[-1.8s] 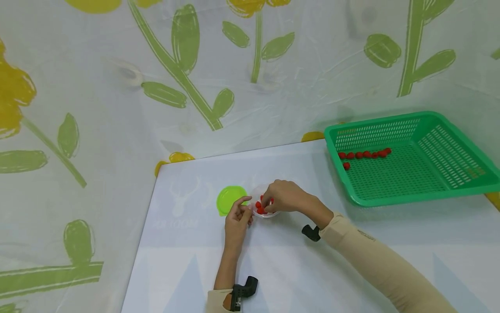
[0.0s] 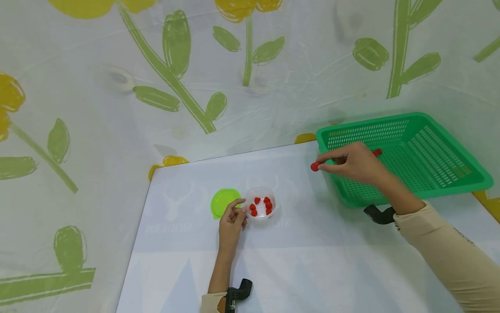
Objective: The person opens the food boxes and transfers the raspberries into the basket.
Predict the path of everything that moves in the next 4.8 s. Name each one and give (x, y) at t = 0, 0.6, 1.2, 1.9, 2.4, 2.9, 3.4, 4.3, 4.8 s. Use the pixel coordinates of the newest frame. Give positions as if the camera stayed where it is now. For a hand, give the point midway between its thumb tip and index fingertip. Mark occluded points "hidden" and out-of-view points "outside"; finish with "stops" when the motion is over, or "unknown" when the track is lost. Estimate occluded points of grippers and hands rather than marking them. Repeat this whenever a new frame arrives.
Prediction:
red raspberry: (315, 166) (335, 155) (345, 149) (343, 156) (345, 161) stops
right hand: (318, 167) (340, 154) (348, 148) (346, 156) (346, 161) (348, 158) (342, 151) (295, 183) (272, 199)

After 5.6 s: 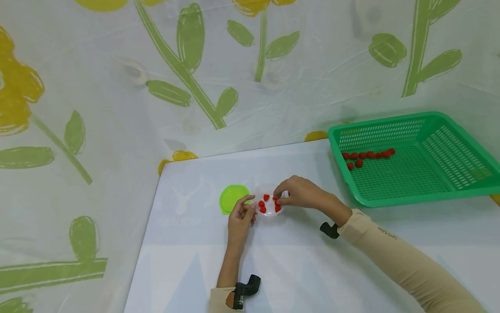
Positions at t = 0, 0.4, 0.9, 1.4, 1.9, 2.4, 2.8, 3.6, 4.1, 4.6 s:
red raspberry: (277, 203) (277, 202) (277, 202) (273, 201) (279, 192) (303, 179) (334, 167) (368, 152) (373, 149) (370, 147)
right hand: (274, 203) (273, 203) (274, 203) (272, 201) (280, 191) (308, 177) (339, 164) (371, 148) (377, 143) (372, 143)

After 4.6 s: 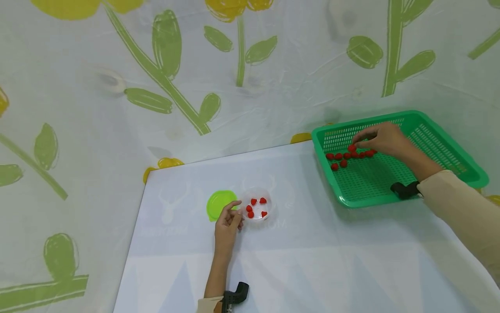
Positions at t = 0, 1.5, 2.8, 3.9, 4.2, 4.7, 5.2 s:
red raspberry: (352, 148) (353, 164) stops
red raspberry: (264, 214) (264, 214) (264, 214) (262, 214) (261, 213) (254, 201) (261, 197)
right hand: (354, 144) (338, 154) (265, 204) (258, 216) (258, 215) (255, 203) (260, 197)

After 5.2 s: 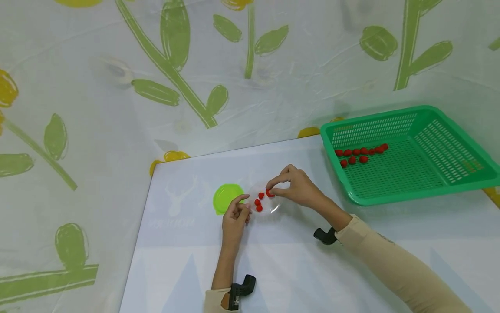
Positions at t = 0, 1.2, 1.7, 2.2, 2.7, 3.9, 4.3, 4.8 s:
red raspberry: (269, 192) (313, 172) (327, 167) (336, 163) (345, 160) (371, 155) (376, 156) (375, 159)
right hand: (268, 192) (314, 171) (328, 164) (338, 162) (348, 159) (373, 151) (377, 153) (374, 156)

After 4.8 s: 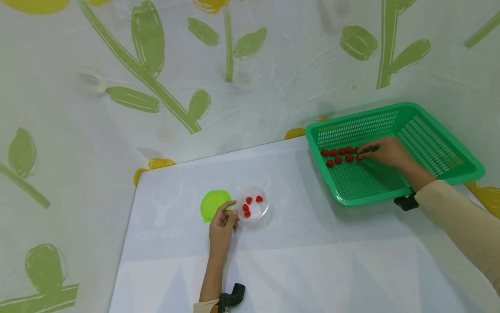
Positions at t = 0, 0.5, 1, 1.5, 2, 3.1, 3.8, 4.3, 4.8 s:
right hand: (359, 155) (359, 154) (353, 149) (319, 161) (279, 184) (253, 203) (255, 208) (254, 206) (253, 201)

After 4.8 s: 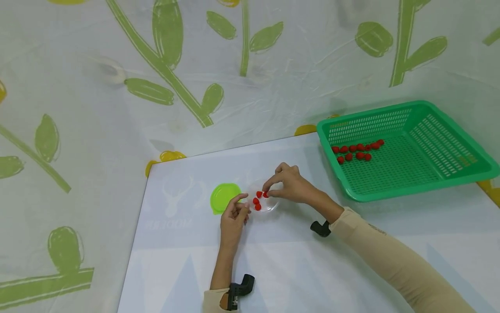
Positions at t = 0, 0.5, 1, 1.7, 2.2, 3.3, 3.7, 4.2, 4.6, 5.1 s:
red raspberry: (266, 194) (274, 186) (295, 176) (332, 161) (354, 150) (375, 151) (375, 156) stops
right hand: (264, 195) (275, 186) (296, 177) (334, 159) (357, 148) (373, 149) (374, 153) (368, 148) (351, 147) (329, 152)

